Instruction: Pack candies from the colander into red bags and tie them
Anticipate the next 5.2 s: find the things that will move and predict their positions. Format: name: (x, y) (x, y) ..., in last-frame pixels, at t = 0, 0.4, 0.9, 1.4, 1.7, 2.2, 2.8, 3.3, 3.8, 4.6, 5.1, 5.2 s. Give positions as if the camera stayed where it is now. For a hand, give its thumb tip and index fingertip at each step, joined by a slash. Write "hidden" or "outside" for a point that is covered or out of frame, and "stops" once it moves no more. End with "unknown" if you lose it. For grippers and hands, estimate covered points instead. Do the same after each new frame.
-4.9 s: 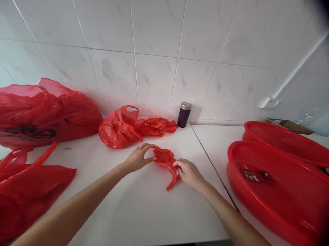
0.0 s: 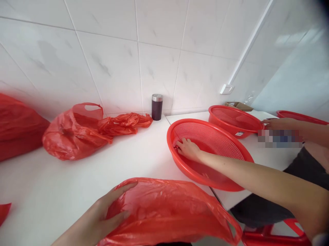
red plastic bag: (164, 212) (161, 201) (143, 205) (151, 202) (132, 202) (119, 180) (95, 213) (103, 188) (108, 200) (121, 158) (128, 157) (127, 157)
bunch of wrapped candies: (179, 146) (183, 131) (145, 200) (151, 195) hidden hidden hidden hidden hidden hidden hidden hidden
left hand: (127, 209)/(136, 182) (126, 202)/(131, 176) (118, 216)/(127, 174) (98, 221)/(90, 235) (37, 156)/(54, 161) (86, 119)/(98, 106) (108, 141)/(117, 151) (106, 171)/(112, 169) (110, 160)/(120, 154) (106, 144)/(110, 149) (117, 150)/(114, 149) (118, 150)/(114, 149)
right hand: (179, 148)/(177, 144) (177, 128)/(177, 130) (154, 200)/(141, 192) (217, 197)/(214, 205) (211, 137)/(203, 136) (161, 102)/(152, 103) (117, 144)/(119, 145) (117, 141)/(113, 132) (115, 158)/(110, 157) (130, 151)/(139, 150) (143, 151)/(143, 147) (143, 151)/(143, 147)

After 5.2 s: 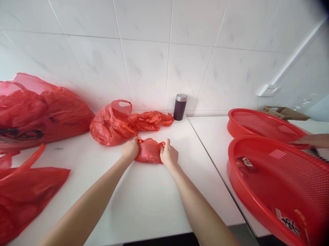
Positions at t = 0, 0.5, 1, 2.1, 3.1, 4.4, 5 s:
left hand: (141, 144)/(138, 142) (140, 144)/(137, 143) (136, 143)/(138, 143) (133, 141)/(132, 143) (135, 141)/(139, 146) (10, 164)/(42, 153) unknown
right hand: (164, 148)/(164, 145) (165, 149)/(164, 145) (164, 149)/(163, 146) (158, 150)/(168, 146) (168, 139)/(169, 147) (168, 142)/(172, 142) (63, 228)/(65, 219)

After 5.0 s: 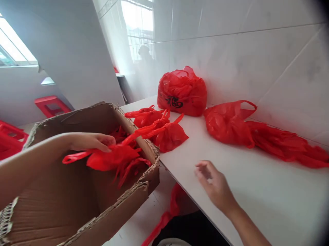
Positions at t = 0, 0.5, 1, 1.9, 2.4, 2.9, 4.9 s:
tied red plastic bag of candies: (170, 136) (170, 136) (170, 136) (161, 118) (128, 184) (137, 178) (137, 178)
red plastic bag: (113, 157) (116, 167) (130, 165) (130, 168) stops
tied red plastic bag of candies: (155, 130) (155, 130) (155, 130) (155, 130) (155, 130) (155, 130) (131, 161)
left hand: (112, 152)/(111, 149) (126, 171)/(126, 168) (138, 163)/(138, 162) (148, 108)/(148, 110) (137, 177)/(133, 178) unknown
right hand: (198, 171)/(197, 167) (162, 172)/(153, 162) (163, 170)/(153, 162) stops

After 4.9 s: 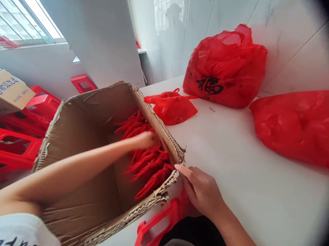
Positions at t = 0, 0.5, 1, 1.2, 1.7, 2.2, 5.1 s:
tied red plastic bag of candies: (175, 111) (179, 113) (172, 101) (163, 94) (126, 197) (122, 199) hidden
left hand: (160, 142)/(158, 143) (183, 106)/(180, 101) (176, 94)/(176, 94) (147, 95)/(156, 96) (119, 207)/(121, 197) (150, 82)/(148, 82) (315, 171)/(292, 165)
right hand: (187, 177)/(176, 166) (189, 178)/(177, 166) (187, 178)/(176, 166) (187, 177)/(177, 166) (187, 178)/(177, 167) (187, 178)/(176, 166) outside

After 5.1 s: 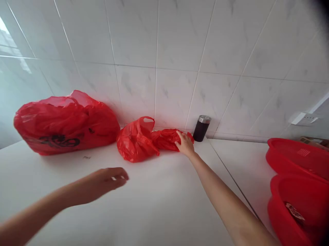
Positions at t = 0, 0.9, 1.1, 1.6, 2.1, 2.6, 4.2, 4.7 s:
red plastic bag: (172, 139) (184, 168) (172, 166) (189, 188) (203, 190) outside hidden hidden
red plastic colander: (302, 212) (302, 212) (302, 212) (302, 212) (302, 212) (302, 212) (266, 183) (263, 184)
bunch of wrapped candies: (295, 212) (295, 212) (295, 212) (295, 212) (295, 212) (295, 212) (231, 186) (224, 183)
left hand: (123, 181)/(124, 181) (171, 161)/(169, 159) (162, 162)/(161, 159) (162, 169)/(160, 170) (181, 185)/(181, 180) (168, 228)/(180, 208) unknown
right hand: (177, 142)/(178, 134) (212, 181)/(202, 177) (228, 178)/(223, 176) (229, 169)/(224, 166) (252, 195)/(240, 184) outside (256, 200)/(242, 170) (224, 189)/(215, 168)

